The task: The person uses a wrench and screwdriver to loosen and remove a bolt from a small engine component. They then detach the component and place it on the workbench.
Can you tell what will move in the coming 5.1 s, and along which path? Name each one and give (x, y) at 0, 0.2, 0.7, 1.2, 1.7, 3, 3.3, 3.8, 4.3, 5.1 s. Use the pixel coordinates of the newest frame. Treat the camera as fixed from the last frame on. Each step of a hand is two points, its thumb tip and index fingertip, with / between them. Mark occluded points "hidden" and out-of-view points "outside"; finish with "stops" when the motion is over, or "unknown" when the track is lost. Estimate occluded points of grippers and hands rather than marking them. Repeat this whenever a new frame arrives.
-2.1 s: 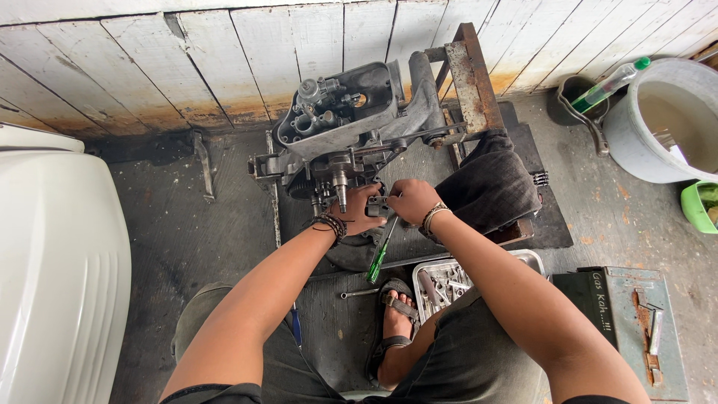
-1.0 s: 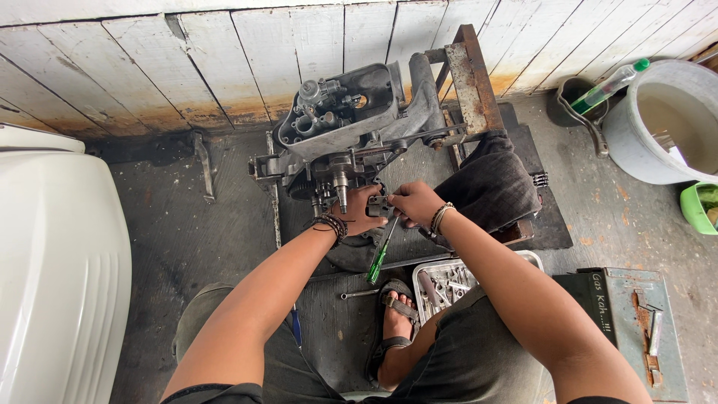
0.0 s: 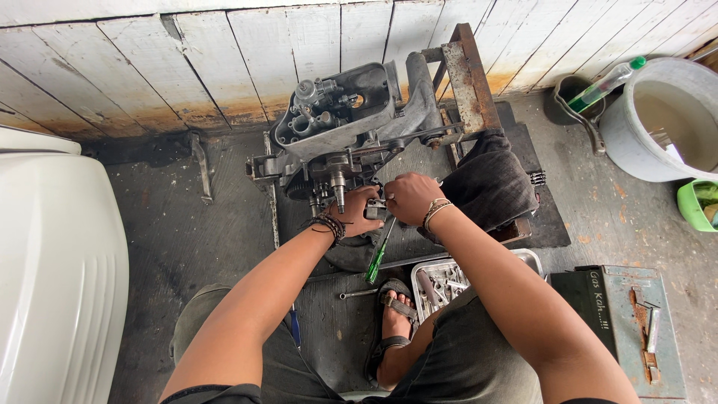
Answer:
silver combination wrench: (411, 193) (407, 194) (400, 185) (400, 220) (398, 207) (406, 222) (402, 230) (398, 204) (412, 194) (393, 187)
right hand: (390, 203)/(393, 201) (391, 200)/(394, 199) (393, 185)/(391, 184) (386, 195)/(384, 204) (391, 200)/(392, 202) (391, 203)/(389, 213) (386, 208)/(384, 215) (390, 205)/(392, 207) (391, 203)/(394, 203) (390, 193)/(390, 184)

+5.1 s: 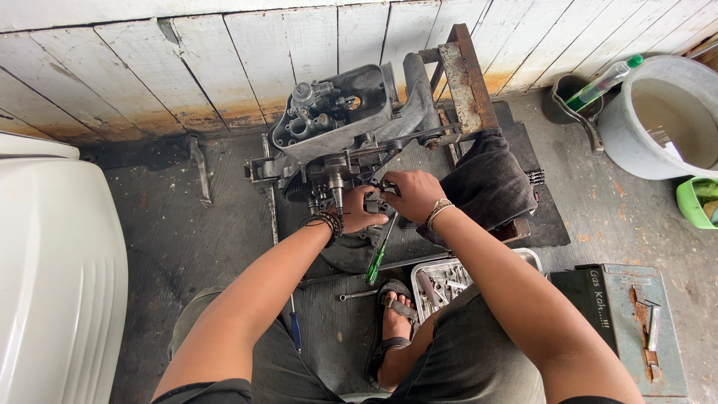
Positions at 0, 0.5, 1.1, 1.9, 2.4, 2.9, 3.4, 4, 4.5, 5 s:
silver combination wrench: (390, 189) (388, 188) (406, 218) (393, 202) (407, 196) (402, 220) (397, 235) (408, 197) (406, 195) (412, 225)
left hand: (385, 214)/(378, 193) (386, 214)/(378, 198) (380, 219)/(377, 197) (378, 223)/(375, 204) (379, 223)/(378, 204) (380, 223)/(376, 203) (377, 223)/(374, 208) (377, 222)/(377, 205) (380, 223)/(379, 207) (382, 218)/(376, 200)
right hand: (387, 194)/(387, 185) (387, 193)/(390, 188) (387, 197)/(386, 206) (386, 203)/(389, 209) (387, 204)/(391, 207) (387, 207)/(386, 216) (384, 211)/(380, 219) (387, 206)/(393, 208) (387, 208)/(392, 208) (392, 202)/(387, 210)

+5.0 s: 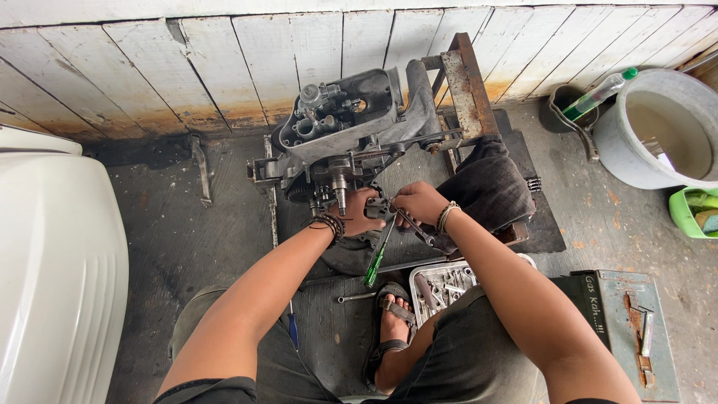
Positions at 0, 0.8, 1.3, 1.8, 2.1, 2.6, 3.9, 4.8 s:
silver combination wrench: (414, 227) (397, 206) (411, 196) (399, 207) (398, 228) (394, 204) (393, 234) (409, 199)

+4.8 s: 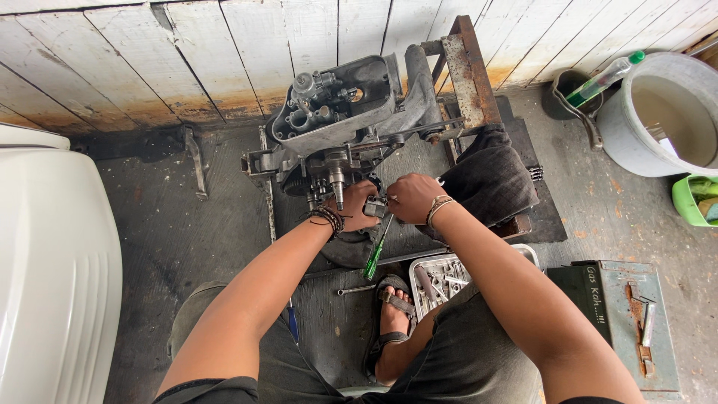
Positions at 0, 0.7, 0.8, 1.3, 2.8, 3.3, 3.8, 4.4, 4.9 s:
silver combination wrench: (409, 192) (398, 191) (399, 191) (443, 184) (411, 167) (412, 165) (430, 168) (430, 170) (435, 174)
small grey metal block component: (375, 206) (375, 205) (375, 205) (391, 211) (377, 175) (371, 172) (371, 175) (384, 184) (378, 181)
left hand: (379, 216)/(378, 199) (381, 215)/(379, 198) (382, 215)/(379, 198) (404, 224)/(397, 210) (395, 170)/(396, 169) (391, 167)/(391, 165) (390, 166)/(392, 164) (403, 179)/(402, 172) (399, 173)/(401, 169)
right hand: (390, 202)/(397, 202) (392, 195)/(386, 194) (392, 194)/(387, 192) (432, 175)/(422, 170) (416, 174)/(402, 176) (408, 168)/(401, 177) (412, 164)/(406, 171) (412, 170)/(411, 186) (416, 170)/(413, 171)

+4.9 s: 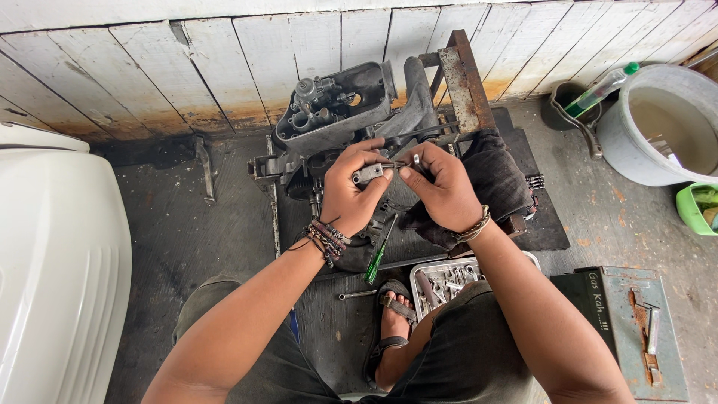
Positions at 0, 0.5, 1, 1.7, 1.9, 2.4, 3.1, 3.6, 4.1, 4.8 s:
silver combination wrench: (421, 166) (422, 169) (419, 168) (420, 170) (419, 170) (423, 169) (421, 173) (425, 174) (417, 188) (380, 230)
small grey metal block component: (368, 173) (363, 172) (363, 173) (361, 172) (361, 172) (362, 173) (362, 173) (367, 178) (362, 209) (330, 250)
small steel bolt: (394, 165) (393, 165) (393, 166) (393, 165) (393, 166) (395, 166) (395, 168) (398, 172) (396, 196) hidden
left hand: (387, 166)/(389, 162) (383, 166)/(385, 161) (383, 168)/(386, 163) (380, 166)/(385, 160) (379, 167)/(385, 160) (383, 166)/(386, 160) (381, 169)/(385, 163) (387, 173)/(389, 168) (374, 211)/(377, 209) (339, 252)/(339, 249)
right hand: (403, 162)/(400, 164) (403, 166)/(400, 157) (403, 165)/(399, 160) (402, 167)/(401, 156) (401, 167)/(399, 158) (407, 166)/(405, 157) (405, 171)/(404, 160) (407, 170)/(405, 162) (406, 198)/(406, 198) (373, 244)/(377, 240)

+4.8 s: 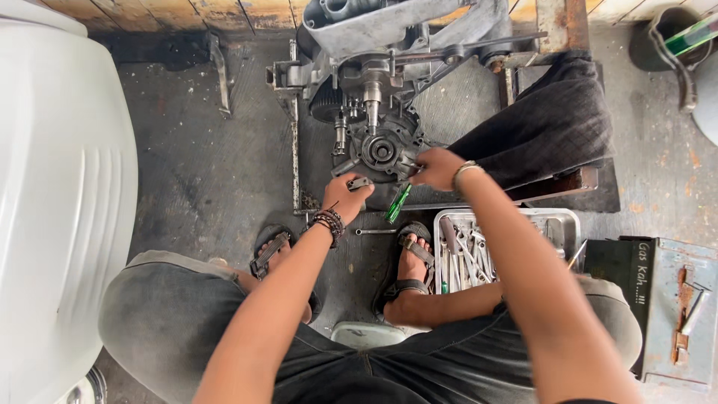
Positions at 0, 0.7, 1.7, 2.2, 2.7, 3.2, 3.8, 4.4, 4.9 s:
silver combination wrench: (418, 167) (394, 180) (392, 178) (383, 184) (363, 228) (356, 220) (415, 169) (582, 23) (543, 103)
small grey metal block component: (359, 183) (358, 187) (354, 186) (347, 186) (332, 202) (325, 207) (349, 158) (517, 41) (541, 41)
left hand: (370, 186)/(369, 183) (368, 188)/(366, 188) (364, 188)/(362, 186) (358, 189)/(356, 186) (342, 201)/(339, 200) (334, 205)/(332, 205) (357, 155)/(356, 156) (529, 64)/(530, 36) (571, 54)/outside
right hand: (408, 182)/(413, 178) (391, 184)/(398, 186) (392, 184)/(396, 180) (379, 190)/(389, 187) (354, 229)/(362, 231) (352, 226)/(359, 227) (390, 173)/(386, 175) (553, 22)/(559, 29) (577, 20)/(534, 64)

